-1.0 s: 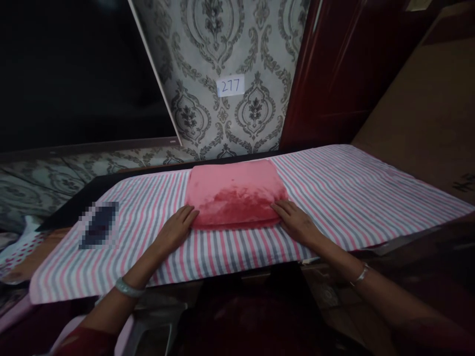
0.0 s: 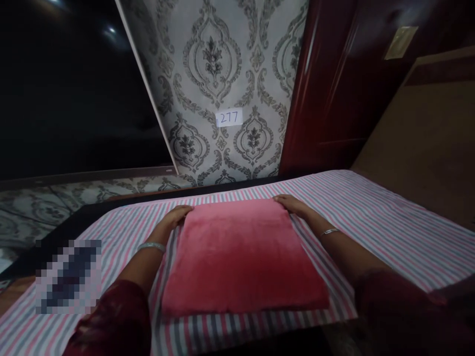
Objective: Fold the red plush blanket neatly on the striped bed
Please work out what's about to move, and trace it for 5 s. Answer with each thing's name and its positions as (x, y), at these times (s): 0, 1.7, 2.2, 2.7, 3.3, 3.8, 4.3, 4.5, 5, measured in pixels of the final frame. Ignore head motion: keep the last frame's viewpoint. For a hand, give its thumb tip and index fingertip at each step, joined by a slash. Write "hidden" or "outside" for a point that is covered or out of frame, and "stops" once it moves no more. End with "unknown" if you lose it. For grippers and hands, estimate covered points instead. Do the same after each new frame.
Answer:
red plush blanket: (240, 253) (242, 249) (253, 248) (248, 241) (239, 239) (237, 233) (241, 234) (239, 234) (238, 239)

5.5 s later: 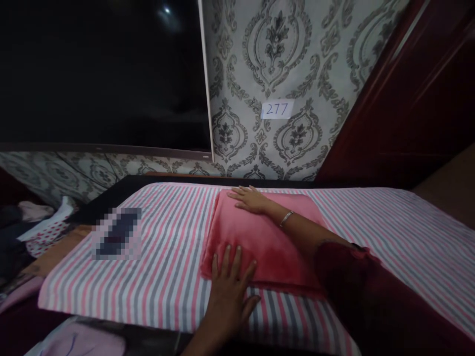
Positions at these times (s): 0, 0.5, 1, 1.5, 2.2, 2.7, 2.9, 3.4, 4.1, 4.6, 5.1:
red plush blanket: (267, 239) (264, 238) (268, 235) (274, 234) (277, 234) (271, 235) (269, 233) (271, 236) (266, 234) (268, 233) (271, 235)
left hand: (253, 292)/(257, 262) (234, 277)/(237, 249) (234, 273)/(238, 249) (278, 241)/(287, 228) unknown
right hand: (234, 205)/(228, 195) (218, 212)/(212, 202) (253, 245)/(241, 223) (269, 269)/(255, 240) (273, 266)/(258, 238) (295, 270)/(280, 243) (295, 271)/(280, 243) (296, 270)/(281, 244) (296, 256)/(285, 233) (303, 241)/(297, 220) (291, 250)/(285, 229)

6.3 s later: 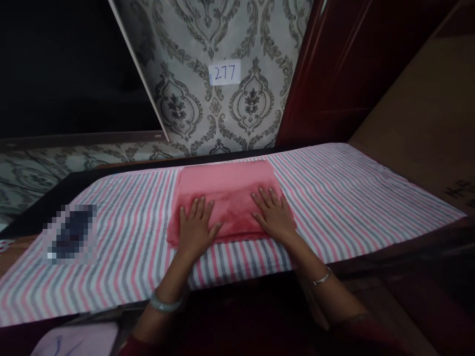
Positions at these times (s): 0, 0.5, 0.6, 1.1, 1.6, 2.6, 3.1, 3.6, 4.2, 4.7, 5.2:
left hand: (218, 221)/(212, 202) (178, 219)/(173, 209) (177, 213)/(173, 206) (184, 200)/(187, 205) (178, 195)/(168, 181) (218, 219)/(212, 201) (212, 207)/(204, 190) (209, 211)/(201, 194) (222, 196)/(227, 184) (185, 176)/(181, 169) (216, 214)/(210, 194)
right hand: (253, 212)/(252, 195) (281, 200)/(281, 189) (285, 198)/(282, 192) (273, 192)/(267, 196) (278, 193)/(278, 175) (242, 232)/(244, 212) (233, 208)/(230, 191) (239, 208)/(239, 191) (216, 225)/(208, 207) (216, 228)/(205, 211) (234, 199)/(231, 184)

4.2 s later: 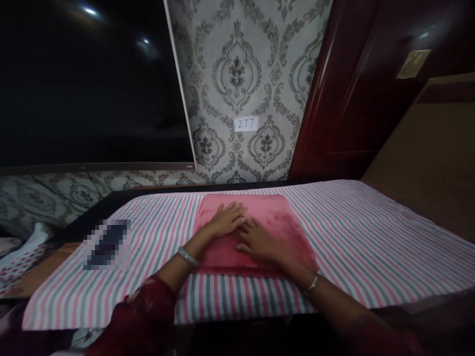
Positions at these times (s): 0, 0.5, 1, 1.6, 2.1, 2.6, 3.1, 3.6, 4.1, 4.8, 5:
red plush blanket: (249, 233) (248, 233) (247, 232) (250, 234) (255, 242) (251, 238) (238, 228) (252, 213) (256, 229) (242, 230) (244, 233)
left hand: (242, 220)/(246, 210) (209, 199)/(206, 193) (235, 238)/(230, 218) (201, 236)/(197, 223) (203, 232)/(206, 233) (200, 232)/(198, 222) (202, 224)/(193, 216) (208, 206)/(199, 191) (217, 219)/(208, 212) (203, 229)/(195, 224) (200, 239)/(190, 248)
right hand: (237, 247)/(230, 230) (236, 250)/(227, 232) (253, 225)/(250, 210) (288, 226)/(290, 213) unknown

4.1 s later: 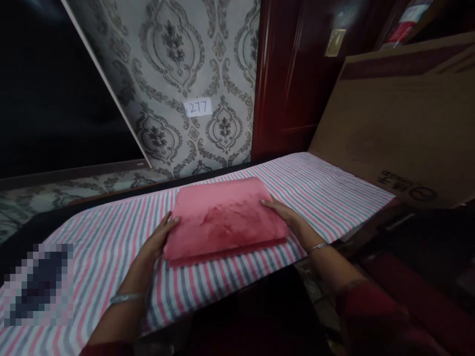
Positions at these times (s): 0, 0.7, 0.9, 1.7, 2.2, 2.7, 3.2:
red plush blanket: (223, 218) (209, 223) stops
left hand: (182, 219)/(171, 214) (166, 234)/(158, 231) (163, 246)/(154, 258) (167, 260)/(160, 271) (165, 259)/(158, 265) (164, 260)/(156, 267) (165, 258)/(159, 263)
right hand: (260, 203)/(256, 195) (258, 203)/(256, 200) (269, 212)/(263, 210) (271, 222)/(266, 215) (266, 219)/(268, 219) (273, 223)/(271, 223) (266, 221)/(266, 217)

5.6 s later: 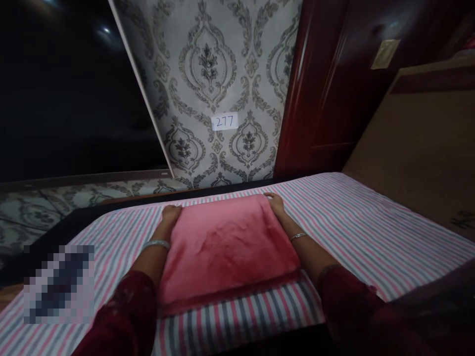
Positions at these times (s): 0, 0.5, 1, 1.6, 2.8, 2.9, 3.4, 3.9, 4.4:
left hand: (183, 205)/(179, 211) (183, 205)/(179, 208) (183, 215)/(177, 223) (181, 233)/(172, 244) (172, 282)/(177, 272) (171, 282)/(176, 271) (168, 292)/(170, 286) (169, 301)/(170, 298) (173, 289)/(171, 276)
right hand: (262, 199)/(263, 194) (262, 198)/(259, 195) (262, 212)/(267, 212) (270, 220)/(275, 221) (285, 253)/(279, 251) (286, 253)/(280, 249) (297, 258)/(288, 253) (294, 266)/(294, 263) (294, 264)/(288, 247)

